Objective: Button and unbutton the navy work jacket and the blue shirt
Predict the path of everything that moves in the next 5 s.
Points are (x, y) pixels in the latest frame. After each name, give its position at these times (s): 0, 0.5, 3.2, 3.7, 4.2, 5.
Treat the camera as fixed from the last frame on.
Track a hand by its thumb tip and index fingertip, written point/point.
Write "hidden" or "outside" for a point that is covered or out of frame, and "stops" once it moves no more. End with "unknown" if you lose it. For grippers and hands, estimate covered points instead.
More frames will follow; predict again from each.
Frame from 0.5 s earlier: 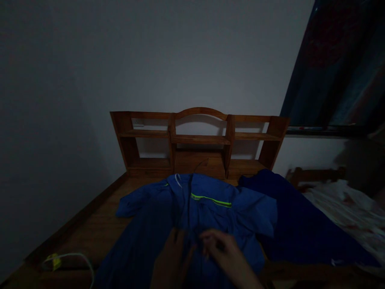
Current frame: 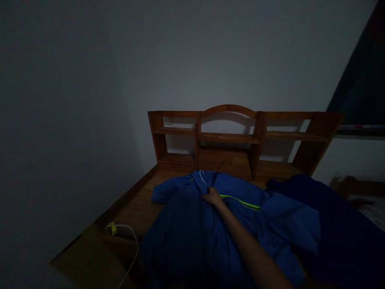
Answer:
blue short-sleeved shirt with neon stripe: (203, 234) (213, 238) (216, 220) (226, 217) (228, 212) (229, 215)
right hand: (203, 197)/(206, 194) (207, 199)/(212, 187) (322, 203)/(318, 191) (261, 187)/(255, 185) (239, 195)/(233, 197) (236, 189)/(232, 187)

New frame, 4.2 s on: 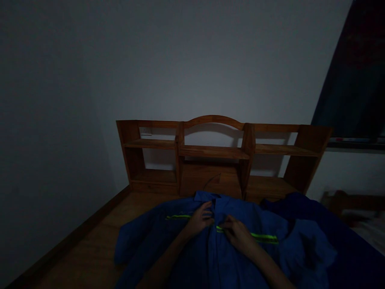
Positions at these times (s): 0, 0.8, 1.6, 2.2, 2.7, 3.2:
blue short-sleeved shirt with neon stripe: (214, 258) (216, 264) (219, 267) stops
left hand: (214, 222)/(212, 204) (210, 223)/(214, 222) (215, 221)/(218, 220) (218, 220)/(216, 222) (218, 223)/(216, 220) (223, 226)/(218, 221)
right hand: (228, 229)/(220, 232) (224, 222)/(218, 218) (223, 222)/(222, 221) (221, 223)/(221, 221) (222, 220)/(222, 221) (223, 219)/(223, 223)

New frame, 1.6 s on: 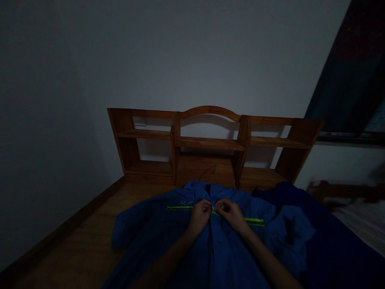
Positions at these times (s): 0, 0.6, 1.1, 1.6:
left hand: (210, 208)/(213, 207) (213, 207)/(211, 209) (212, 209)/(211, 207) (217, 211)/(212, 208)

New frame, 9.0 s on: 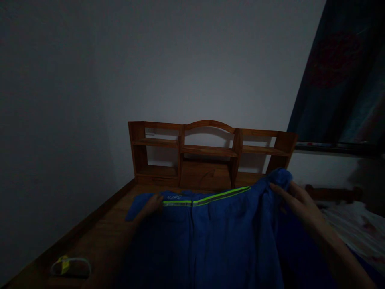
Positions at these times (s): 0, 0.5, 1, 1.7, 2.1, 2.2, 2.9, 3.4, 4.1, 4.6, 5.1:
blue short-sleeved shirt with neon stripe: (194, 241) (200, 225) (197, 224) (198, 214) (198, 215) (198, 216) (199, 216) (197, 216) (197, 222) stops

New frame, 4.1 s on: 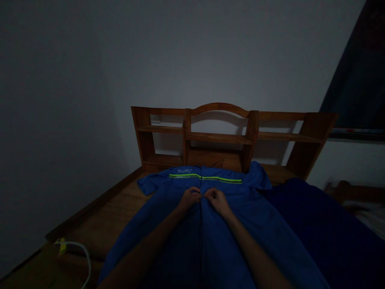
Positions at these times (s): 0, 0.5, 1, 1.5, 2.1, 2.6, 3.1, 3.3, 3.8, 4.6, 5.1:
blue short-sleeved shirt with neon stripe: (202, 214) (201, 215) (202, 215) (205, 227) (206, 229) (207, 231) (206, 231) (206, 232) (206, 232) (206, 235) (205, 245)
left hand: (204, 195)/(200, 193) (206, 199)/(201, 193) (204, 194)/(203, 197) (200, 231)/(205, 227) (202, 229)/(206, 228) (206, 227)/(208, 228) (205, 229)/(203, 230) (206, 230)/(204, 226) (211, 234)/(206, 227) (207, 231)/(205, 227) (201, 276)/(212, 269)
right hand: (206, 196)/(206, 195) (208, 193)/(207, 195) (210, 192)/(208, 190) (216, 232)/(209, 230) (215, 231)/(208, 229) (214, 229)/(210, 229) (212, 231)/(210, 229) (213, 229)/(211, 229) (215, 228)/(213, 230) (216, 228)/(212, 227) outside

